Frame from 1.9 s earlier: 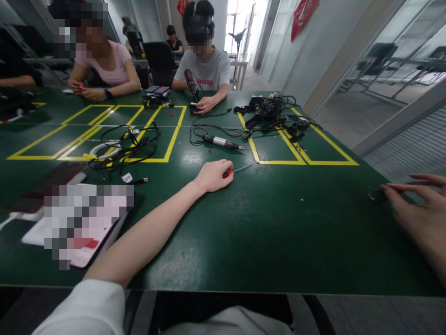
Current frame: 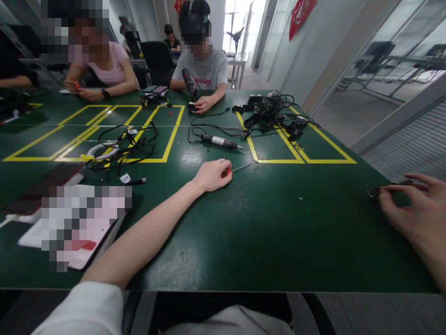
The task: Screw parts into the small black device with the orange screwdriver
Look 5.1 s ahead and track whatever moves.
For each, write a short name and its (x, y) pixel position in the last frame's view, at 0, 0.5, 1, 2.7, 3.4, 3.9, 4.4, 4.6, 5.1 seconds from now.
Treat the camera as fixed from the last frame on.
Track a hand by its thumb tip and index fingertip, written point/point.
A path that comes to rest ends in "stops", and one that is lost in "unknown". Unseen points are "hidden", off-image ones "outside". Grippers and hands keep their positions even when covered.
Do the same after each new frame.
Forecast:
orange and black screwdriver: (229, 171) (229, 171) (229, 171) (230, 172) (230, 171) (236, 161) (248, 150) (275, 125) (259, 155)
small black device: (375, 193) (379, 193) (379, 191) (373, 197) (263, 208) (240, 202) (240, 202) (240, 202) (236, 198)
left hand: (230, 173)/(228, 174) (230, 173)/(229, 174) (230, 173)/(228, 174) (229, 174)/(228, 174) (229, 173)/(228, 174) (241, 161)/(238, 163) (257, 155)/(259, 150) (243, 149)/(254, 139) (234, 214)/(245, 207)
right hand: (375, 190)/(381, 192) (371, 188)/(407, 185) (361, 184)/(404, 181) (372, 201)/(390, 197) (258, 219)/(264, 211) (250, 177)/(245, 161) (248, 158)/(240, 154) (270, 135)/(271, 128) (250, 179)/(241, 132)

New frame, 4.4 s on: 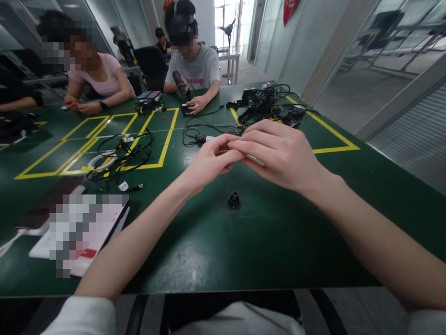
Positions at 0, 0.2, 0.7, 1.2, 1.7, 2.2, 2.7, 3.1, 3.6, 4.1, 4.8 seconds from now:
orange and black screwdriver: (236, 149) (257, 122) (240, 154) (240, 150) (241, 153) (256, 147) (255, 148) (260, 150) stops
small black device: (233, 201) (233, 201) (231, 197) (230, 189) (231, 188) stops
left hand: (245, 152)/(247, 147) (231, 148)/(243, 136) (230, 213)/(242, 205) (231, 201)/(234, 192) (233, 202)/(228, 188) (233, 198)/(235, 187) (229, 195)/(232, 184) (233, 196)/(237, 182) (231, 196)/(233, 182) (233, 196)/(230, 186) (233, 197)/(231, 187)
right hand: (236, 157)/(228, 154) (253, 132)/(254, 125) (234, 179)/(218, 134) (235, 170)/(225, 138) (234, 158)/(228, 142) (257, 119)/(249, 140) (261, 107)/(250, 148) (265, 114)/(253, 145) (266, 112)/(258, 151) (262, 112)/(257, 150) (264, 120)/(260, 141)

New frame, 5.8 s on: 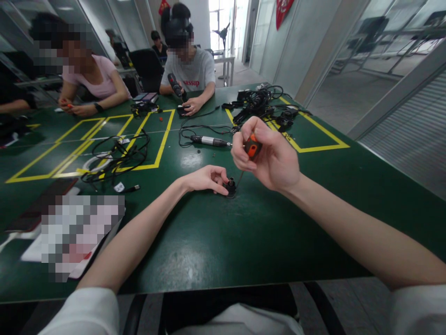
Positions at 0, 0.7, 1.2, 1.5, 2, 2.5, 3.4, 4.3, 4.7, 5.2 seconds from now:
left hand: (230, 197)/(224, 185) (229, 200)/(229, 187) (230, 198)/(225, 186) (230, 196)/(226, 186) (229, 197)/(225, 187) (228, 197)/(236, 185) (235, 195)/(233, 182) (236, 197)/(239, 177) stops
right hand: (250, 121)/(254, 139) (250, 125)/(254, 144) (252, 124)/(250, 141) (250, 120)/(253, 150) (250, 120)/(253, 143) (250, 121)/(252, 140) (257, 115)/(256, 141) (251, 119)/(255, 142) (259, 118)/(251, 144) (257, 115)/(253, 144)

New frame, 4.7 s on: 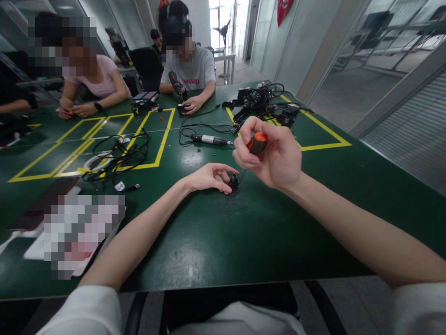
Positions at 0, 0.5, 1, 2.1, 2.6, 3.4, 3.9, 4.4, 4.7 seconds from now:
right hand: (259, 116)/(251, 142) (258, 113)/(253, 143) (256, 111)/(251, 140) (257, 115)/(256, 136) (256, 115)/(254, 132) (254, 115)/(254, 139) stops

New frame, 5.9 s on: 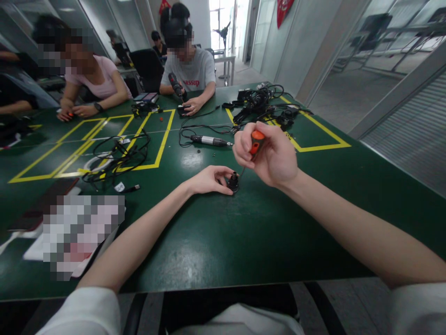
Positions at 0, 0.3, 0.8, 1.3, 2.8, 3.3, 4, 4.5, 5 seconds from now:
orange and black screwdriver: (256, 144) (253, 145) (251, 144) (254, 143) (257, 144) (259, 147) (261, 140) (254, 148) (247, 148)
left hand: (233, 196)/(238, 178) (233, 196)/(234, 181) (234, 195)/(233, 183) (234, 195)/(232, 183) (236, 193)/(230, 184) (239, 193)/(231, 185) (241, 196)/(231, 185) (242, 195)/(229, 188) (241, 194)/(227, 189)
right hand: (254, 112)/(254, 141) (253, 112)/(251, 139) (255, 112)/(253, 137) (255, 110)/(255, 135) (261, 114)/(256, 142) (263, 118)/(260, 144) (257, 111)/(259, 145) (252, 118)/(252, 147) (229, 148)/(234, 143)

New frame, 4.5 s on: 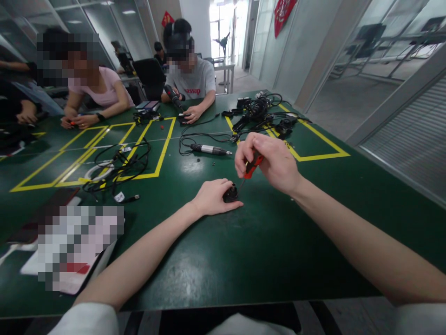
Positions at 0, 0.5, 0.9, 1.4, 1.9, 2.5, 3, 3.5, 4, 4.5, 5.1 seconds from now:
orange and black screwdriver: (252, 165) (246, 161) (243, 163) (245, 164) (254, 157) (252, 162) (256, 158) (257, 151) (257, 157) (260, 154) (255, 154)
right hand: (250, 137)/(251, 162) (228, 161)/(233, 156) (232, 166)/(227, 158) (242, 160)/(241, 163) (255, 138)/(258, 150) (252, 142)/(256, 159) (254, 128)/(259, 150) (257, 128)/(258, 146) (258, 124)/(256, 154) (255, 124)/(257, 155) (250, 129)/(259, 156)

